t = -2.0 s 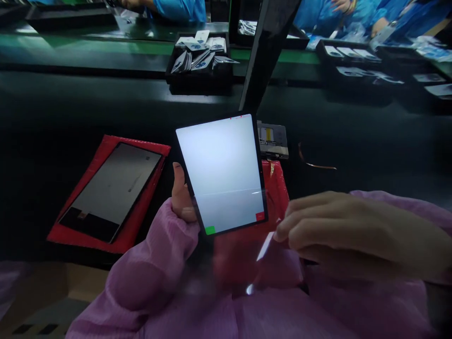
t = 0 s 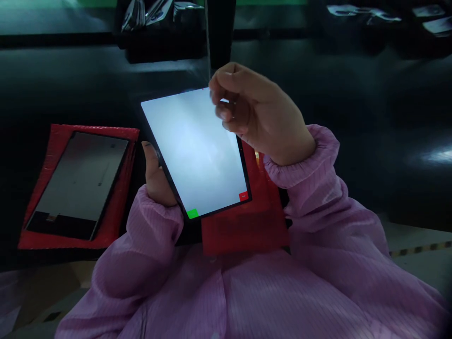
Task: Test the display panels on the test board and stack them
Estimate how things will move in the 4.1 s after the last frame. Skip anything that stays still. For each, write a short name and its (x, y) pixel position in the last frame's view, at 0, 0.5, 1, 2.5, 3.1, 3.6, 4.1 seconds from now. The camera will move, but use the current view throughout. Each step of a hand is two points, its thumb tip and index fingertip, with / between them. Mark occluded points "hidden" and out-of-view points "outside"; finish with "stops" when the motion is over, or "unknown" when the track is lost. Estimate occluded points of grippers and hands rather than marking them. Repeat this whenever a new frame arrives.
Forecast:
black-edged display panel: (199, 151) (198, 150) (194, 146) (192, 146) (198, 152) (192, 154) (188, 152)
clear protective film: (196, 146) (194, 154) (238, 156) (248, 147) hidden hidden hidden
left hand: (143, 141)/(181, 126) (142, 140)/(179, 126) (138, 140)/(168, 126) (139, 140)/(169, 128) (138, 141)/(179, 128) (133, 141)/(182, 133) (124, 141)/(177, 125)
right hand: (213, 76)/(219, 89) (222, 106)/(213, 104) (255, 93)/(262, 96) (260, 64)/(270, 74) (205, 103)/(206, 42) (187, 164)/(176, 154) (208, 158)/(198, 133)

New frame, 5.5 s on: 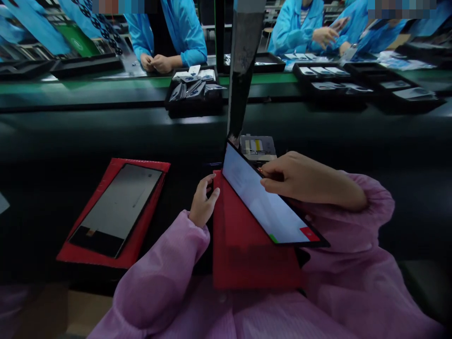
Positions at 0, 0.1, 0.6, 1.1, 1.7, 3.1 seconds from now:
left hand: (220, 187)/(218, 176) (219, 187)/(218, 176) (211, 158)/(223, 146) (209, 163)/(221, 150) (202, 165)/(221, 150) (203, 167)/(221, 150)
right hand: (260, 181)/(282, 185) (260, 183)/(280, 187) (255, 189)/(265, 192) (281, 138)/(270, 140) (256, 152)/(245, 151) (254, 152)/(244, 152)

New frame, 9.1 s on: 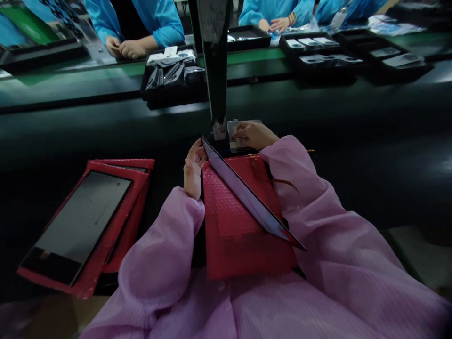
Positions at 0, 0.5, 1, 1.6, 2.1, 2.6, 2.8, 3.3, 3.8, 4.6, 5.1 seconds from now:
black-edged display panel: (244, 194) (246, 194) (243, 198) (232, 204) (228, 196) (222, 202) (221, 202) (216, 201) (218, 199) (223, 200) (260, 197)
gold flex test cable: (277, 181) (277, 181) (277, 181) (277, 181) (277, 181) (277, 200) (268, 195) (260, 193) (266, 194) (266, 186) (266, 186)
left hand: (183, 160)/(203, 140) (182, 162)/(203, 140) (185, 163)/(201, 140) (209, 165)/(201, 140) (205, 162)/(195, 144) (198, 165)/(199, 144) (193, 166)/(199, 148) (178, 167)/(192, 145) (180, 169)/(198, 146) (188, 167)/(192, 146) (215, 184)/(203, 168)
right hand: (240, 139)/(233, 140) (239, 140)/(232, 141) (242, 132)/(232, 126) (255, 240)/(237, 218) (298, 261)/(288, 239) (264, 252)/(260, 248) (262, 246)/(262, 247) (258, 245)/(261, 248) (253, 228)/(255, 230) (250, 269)/(255, 223) (273, 224)/(265, 206)

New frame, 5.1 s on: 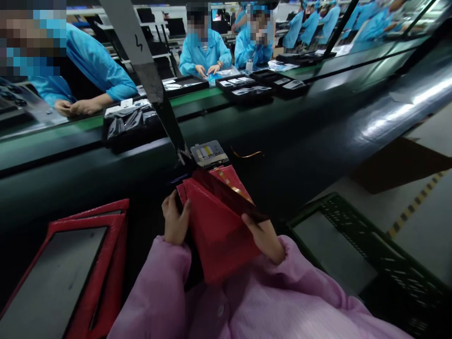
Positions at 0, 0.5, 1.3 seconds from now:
black-edged display panel: (227, 196) (210, 212) (210, 217)
left hand: (190, 199)/(177, 190) (187, 221)/(178, 210) (188, 231)/(188, 227)
right hand: (241, 213)/(234, 202) (239, 230)/(226, 216) (228, 249)/(219, 231)

